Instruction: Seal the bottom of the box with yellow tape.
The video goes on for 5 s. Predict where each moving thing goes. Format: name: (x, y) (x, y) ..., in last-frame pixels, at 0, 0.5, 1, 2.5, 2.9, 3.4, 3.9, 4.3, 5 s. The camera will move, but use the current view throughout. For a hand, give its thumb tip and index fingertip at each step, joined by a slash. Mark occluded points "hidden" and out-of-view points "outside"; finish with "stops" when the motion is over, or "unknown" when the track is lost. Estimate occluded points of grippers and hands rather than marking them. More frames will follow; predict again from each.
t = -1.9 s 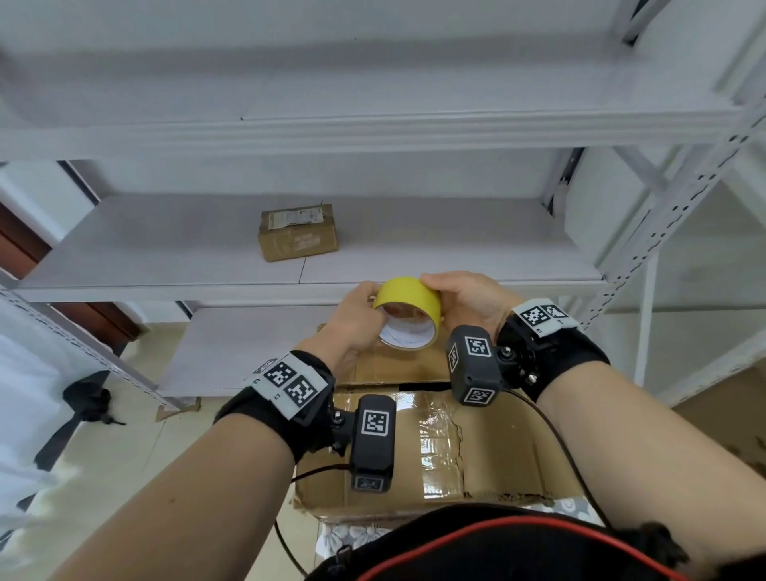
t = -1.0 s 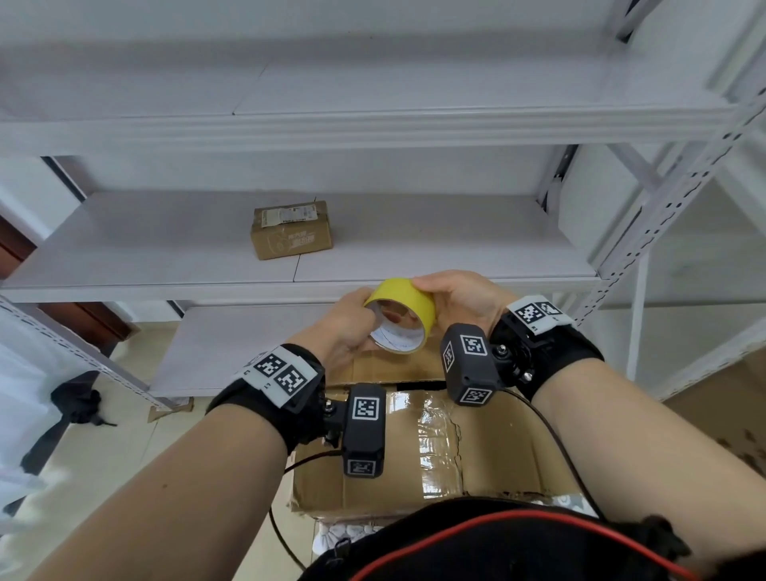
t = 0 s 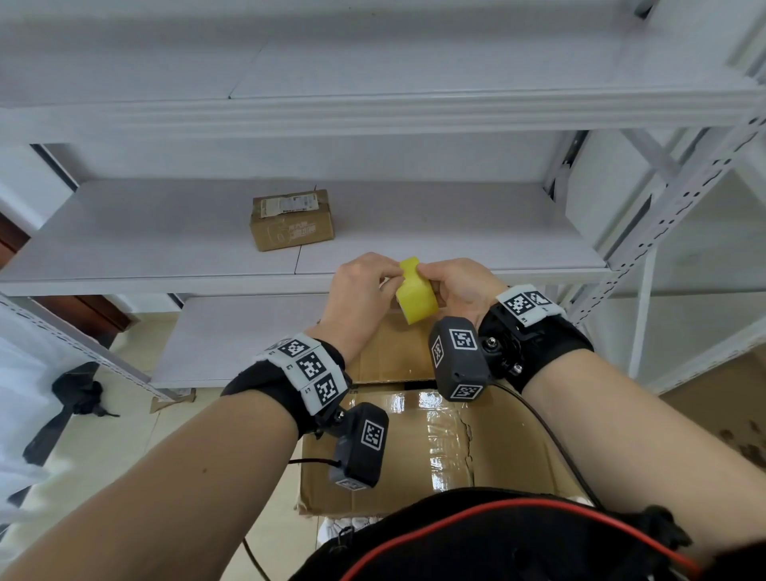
yellow tape roll: (415, 292) (410, 295) (416, 283) (412, 284) (414, 290) (404, 287) (403, 293) (402, 299) (405, 306)
left hand: (399, 280)/(401, 277) (393, 275)/(395, 272) (394, 276)/(395, 265) (387, 276)/(387, 284) (386, 286)/(386, 278) (395, 285)/(396, 290) (393, 291)/(395, 296) (391, 296)/(391, 298) (391, 276)/(397, 274)
right hand: (413, 271)/(406, 282) (400, 283)/(402, 282) (409, 277)/(415, 272) (401, 288)/(407, 281) (407, 289)/(411, 284) (380, 281)/(391, 292) (396, 305)/(394, 299) (398, 299)/(393, 303) (407, 290)/(390, 302)

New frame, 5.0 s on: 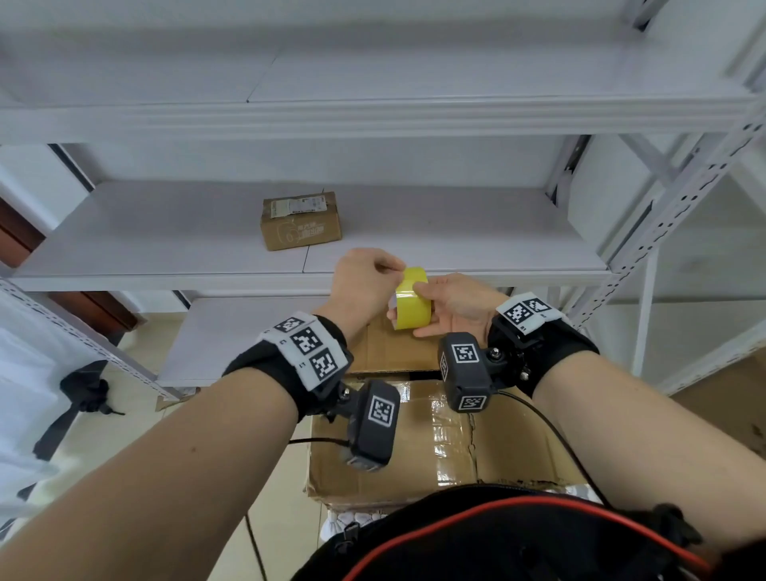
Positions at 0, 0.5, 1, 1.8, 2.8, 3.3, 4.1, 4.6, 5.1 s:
left hand: (399, 271)/(405, 269) (403, 280)/(400, 288) (393, 274)/(392, 275) (409, 279)/(411, 274) (411, 300)/(411, 286) (398, 285)/(404, 284) (378, 264)/(379, 268) (374, 275)/(382, 283) (373, 289)/(367, 283)
right hand: (414, 284)/(397, 296) (416, 283)/(402, 293) (410, 279)/(396, 290) (423, 276)/(404, 285) (417, 298)/(409, 300) (413, 307)/(401, 295) (389, 307)/(404, 307) (398, 308)/(418, 309) (383, 310)/(405, 308)

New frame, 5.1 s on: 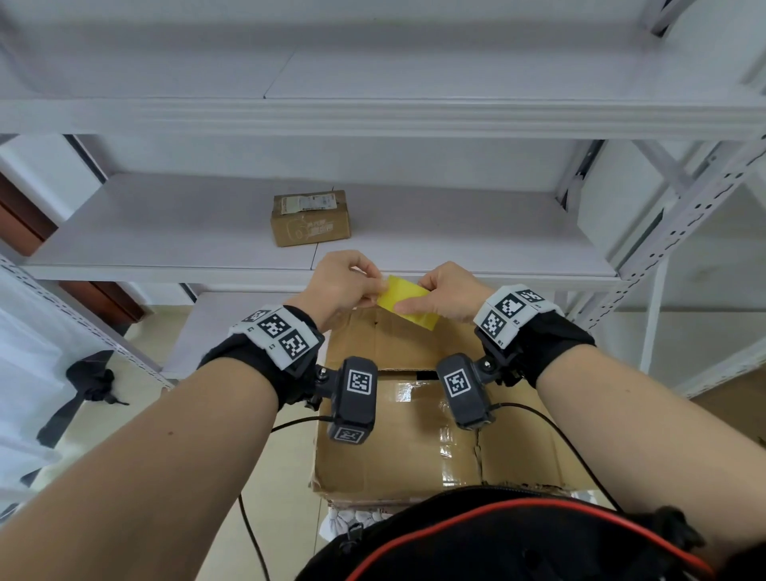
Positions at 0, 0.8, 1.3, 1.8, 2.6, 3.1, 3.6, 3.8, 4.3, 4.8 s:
yellow tape roll: (409, 301) (409, 316) (389, 328) (381, 330) (375, 324) (382, 318) (381, 338) (373, 344) (362, 355) (353, 363)
left hand: (383, 288)/(377, 281) (357, 302)/(350, 295) (324, 327)/(321, 320) (317, 347)/(314, 340) (323, 364)/(321, 355) (336, 362)/(332, 351) (325, 367)/(320, 355) (319, 370)/(316, 359) (314, 382)/(312, 375) (309, 395)/(312, 387)
right hand: (392, 309)/(414, 308) (390, 330)/(417, 306) (405, 333)/(407, 319) (387, 331)/(399, 326) (375, 308)/(389, 323) (380, 302)/(392, 310) (380, 337)/(390, 337) (385, 354)/(391, 344) (375, 363)/(380, 351) (360, 379)/(374, 359)

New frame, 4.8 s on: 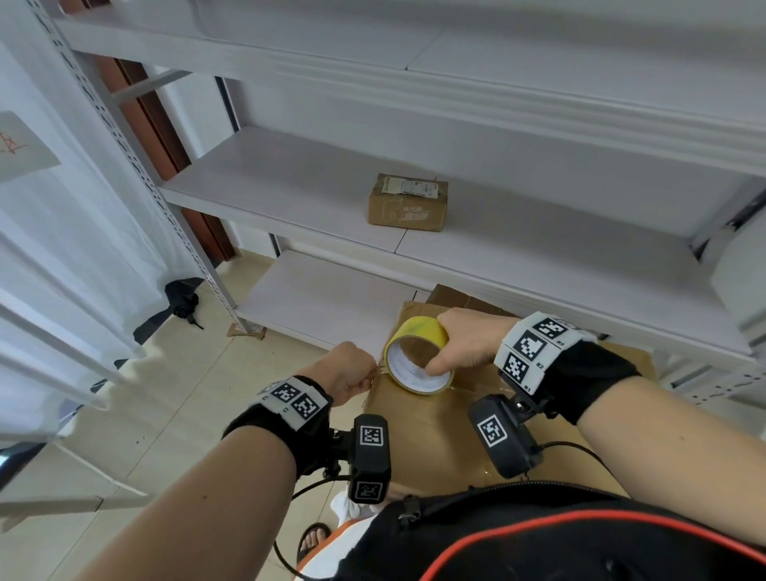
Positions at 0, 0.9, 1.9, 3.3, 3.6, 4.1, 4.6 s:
yellow tape roll: (419, 356) (426, 357) (436, 357) (474, 370) (478, 373) (475, 374) (489, 382)
left hand: (366, 373)/(372, 367) (394, 380)/(422, 324) (414, 406)/(417, 330) (415, 410)/(424, 327) (414, 412)/(426, 326) (413, 381)/(430, 328) (428, 337)/(456, 311)
right hand: (423, 374)/(441, 359) (430, 388)/(439, 366) (451, 380)/(447, 352) (493, 390)/(493, 364) (496, 390)/(496, 365) (477, 397)/(489, 373) (493, 398)/(506, 375)

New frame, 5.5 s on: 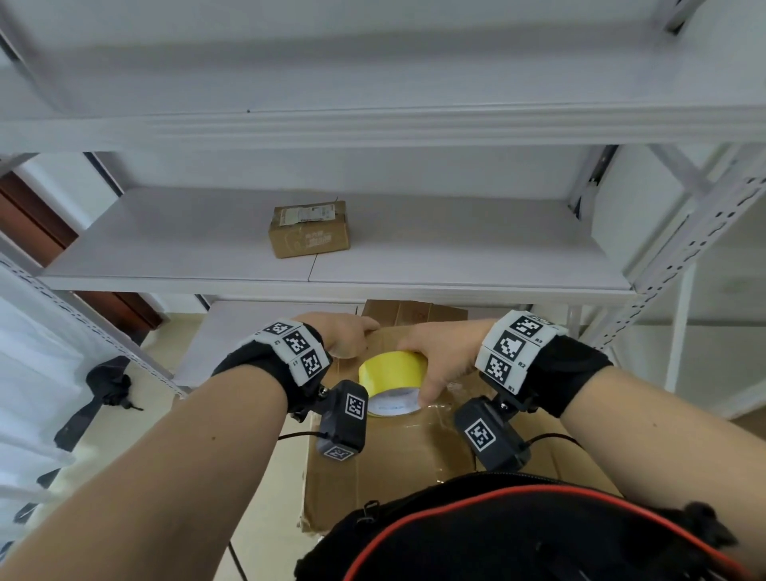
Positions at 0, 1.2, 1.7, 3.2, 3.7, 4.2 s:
yellow tape roll: (394, 383) (419, 380) (412, 384) (412, 389) (406, 387) (408, 383)
left hand: (356, 347)/(376, 328) (354, 365)/(379, 323) (366, 406)/(380, 320) (384, 410)/(378, 323) (381, 402)/(379, 316) (378, 400)/(374, 315)
right hand: (415, 404)/(407, 375) (436, 392)/(420, 361) (416, 392)/(417, 375) (381, 389)/(407, 389) (390, 378)/(409, 388) (385, 375)/(412, 384)

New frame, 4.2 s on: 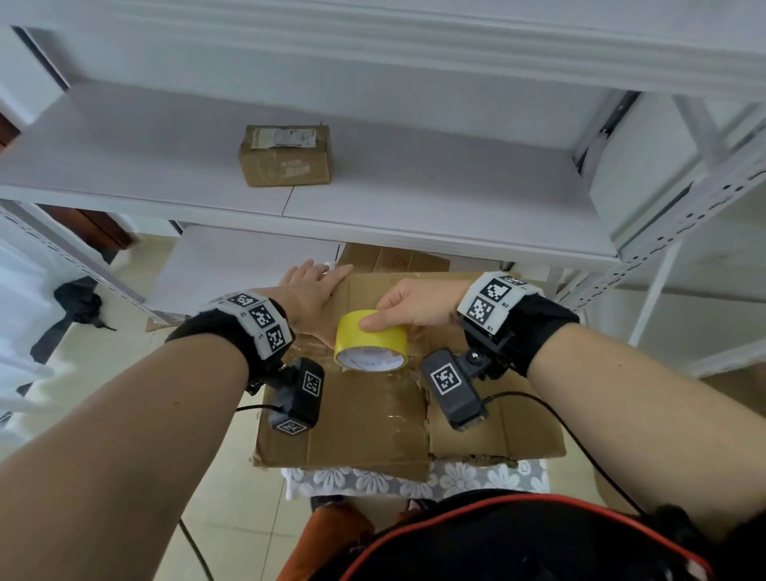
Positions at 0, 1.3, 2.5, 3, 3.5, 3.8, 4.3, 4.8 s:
yellow tape roll: (371, 341) (424, 347) (425, 356) (453, 349) (477, 350) (481, 355) (472, 360) (490, 357)
left hand: (343, 350)/(347, 262) (351, 357)/(349, 270) (385, 373)/(376, 270) (387, 369)/(375, 267) (396, 369)/(384, 268) (435, 372)/(422, 273) (420, 377)/(411, 275) (419, 374)/(411, 272)
right hand: (347, 331)/(376, 342) (394, 342)/(419, 336) (393, 345)/(434, 343) (415, 338)/(452, 332) (434, 340)/(471, 330) (434, 347)/(471, 335) (438, 353)/(477, 345) (449, 357)/(484, 345)

